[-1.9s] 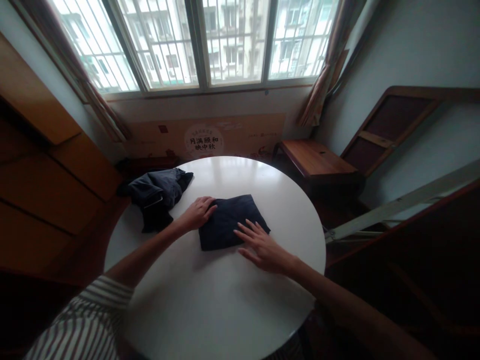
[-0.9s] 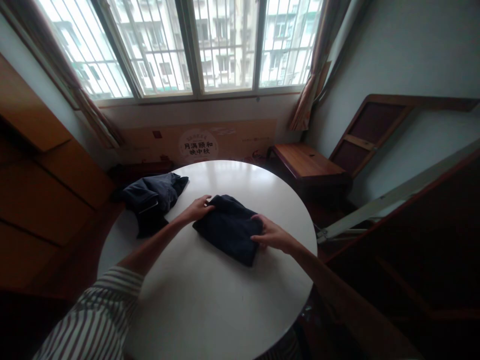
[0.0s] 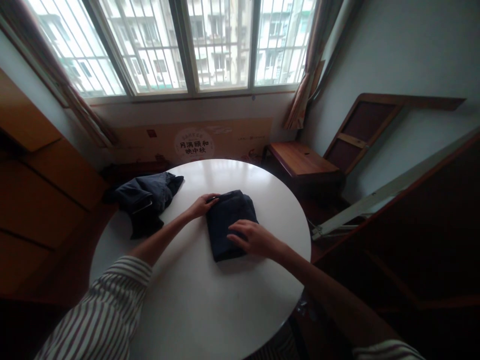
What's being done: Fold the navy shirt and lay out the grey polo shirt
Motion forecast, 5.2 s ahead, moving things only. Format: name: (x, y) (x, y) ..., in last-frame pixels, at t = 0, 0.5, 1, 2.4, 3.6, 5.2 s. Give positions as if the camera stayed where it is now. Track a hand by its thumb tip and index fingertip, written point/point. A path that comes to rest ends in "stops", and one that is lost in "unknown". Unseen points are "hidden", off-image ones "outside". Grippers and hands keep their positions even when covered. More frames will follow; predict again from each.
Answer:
folded navy shirt: (233, 222) (237, 223) (236, 224) (269, 193) (262, 194) (262, 194)
grey polo shirt: (147, 191) (147, 191) (147, 191) (147, 191) (147, 191) (209, 218)
left hand: (219, 199)/(221, 197) (227, 204)/(218, 191) (219, 205)/(218, 197) (259, 192)/(251, 184) (221, 213)/(226, 209) (172, 192)/(170, 189)
right hand: (231, 237)/(227, 228) (242, 192)/(244, 194) (230, 212)/(229, 200) (273, 206)/(267, 201) (239, 194)/(240, 185) (234, 209)/(234, 206)

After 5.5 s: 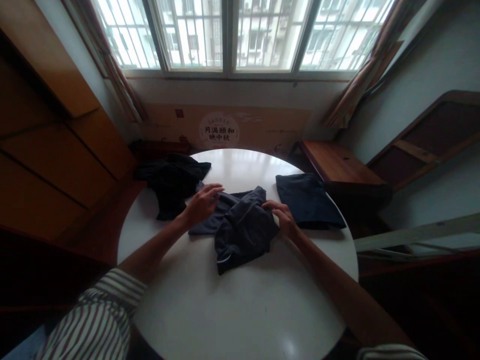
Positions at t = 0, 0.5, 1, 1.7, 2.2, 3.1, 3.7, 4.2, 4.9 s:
grey polo shirt: (238, 225) (243, 246) (231, 217) (238, 217) (233, 237) (233, 207) (220, 238) (224, 269) (208, 252)
left hand: (216, 197)/(223, 187) (239, 237)/(245, 208) unknown
right hand: (268, 206)/(261, 210) (252, 221)/(244, 207) (256, 223)/(246, 213) (270, 207)/(271, 200) (256, 217)/(255, 223) (290, 187)/(284, 187) (231, 301)/(209, 277) (237, 223)/(232, 208) (251, 266)/(237, 246)

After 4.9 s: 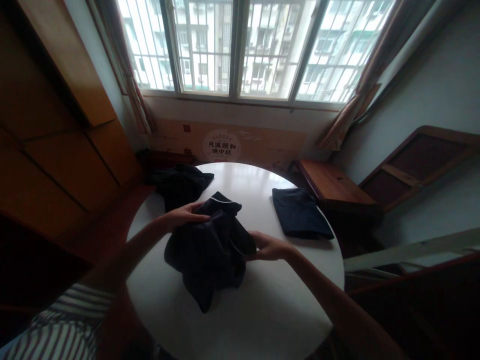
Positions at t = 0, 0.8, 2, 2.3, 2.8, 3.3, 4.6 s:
grey polo shirt: (210, 248) (230, 209) (235, 242) (234, 243) (239, 200) (237, 208) (237, 249)
right hand: (247, 265)/(235, 248) (254, 214)/(249, 210) (264, 210)/(266, 209) (260, 209)/(260, 204) (285, 166)/(284, 162) (254, 258)/(249, 241) (307, 279)/(293, 277)

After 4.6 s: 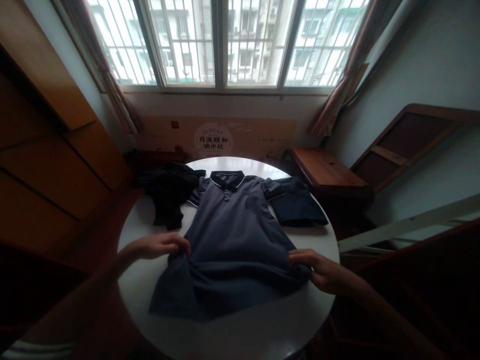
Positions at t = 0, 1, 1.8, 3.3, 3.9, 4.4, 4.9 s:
grey polo shirt: (233, 245) (242, 243) (236, 243) (241, 236) stops
left hand: (182, 246)/(186, 257) (252, 208)/(252, 196) (198, 181)/(195, 181) (234, 181)/(233, 175) (231, 182)/(232, 180) stops
right hand: (304, 267)/(291, 267) (304, 179)/(299, 177) (249, 296)/(248, 297) (254, 183)/(256, 180) (256, 170)/(259, 170) (258, 171)/(262, 164) (276, 182)/(276, 180)

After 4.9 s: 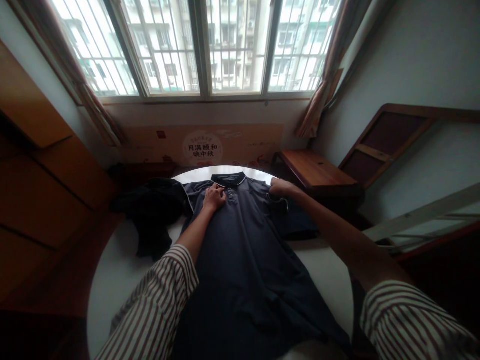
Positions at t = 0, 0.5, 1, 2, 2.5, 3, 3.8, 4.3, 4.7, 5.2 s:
grey polo shirt: (238, 255) (239, 255) (237, 262) (237, 253) (235, 263) (234, 276) (237, 264) (238, 261) (237, 261) (232, 264)
left hand: (224, 193)/(225, 190) (223, 192)/(225, 190) outside/(210, 318) unknown
right hand: (271, 190)/(271, 187) (291, 197)/(288, 196) (326, 327)/(303, 307) (350, 318)/(338, 315) (364, 328)/(348, 316) (354, 319)/(328, 285) (262, 188)/(267, 188) (261, 182)/(266, 181) (251, 182)/(251, 180) (237, 193)/(236, 191)

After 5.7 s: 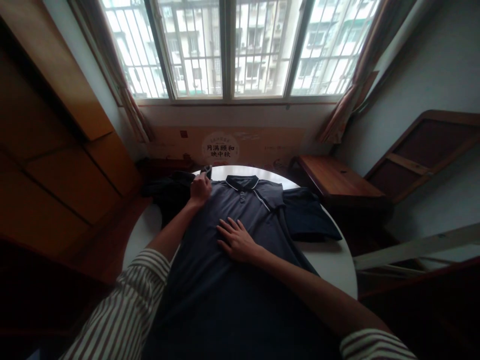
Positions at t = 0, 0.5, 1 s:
right hand: (218, 243)/(216, 227) (217, 243)/(215, 227) (214, 252)/(210, 235)

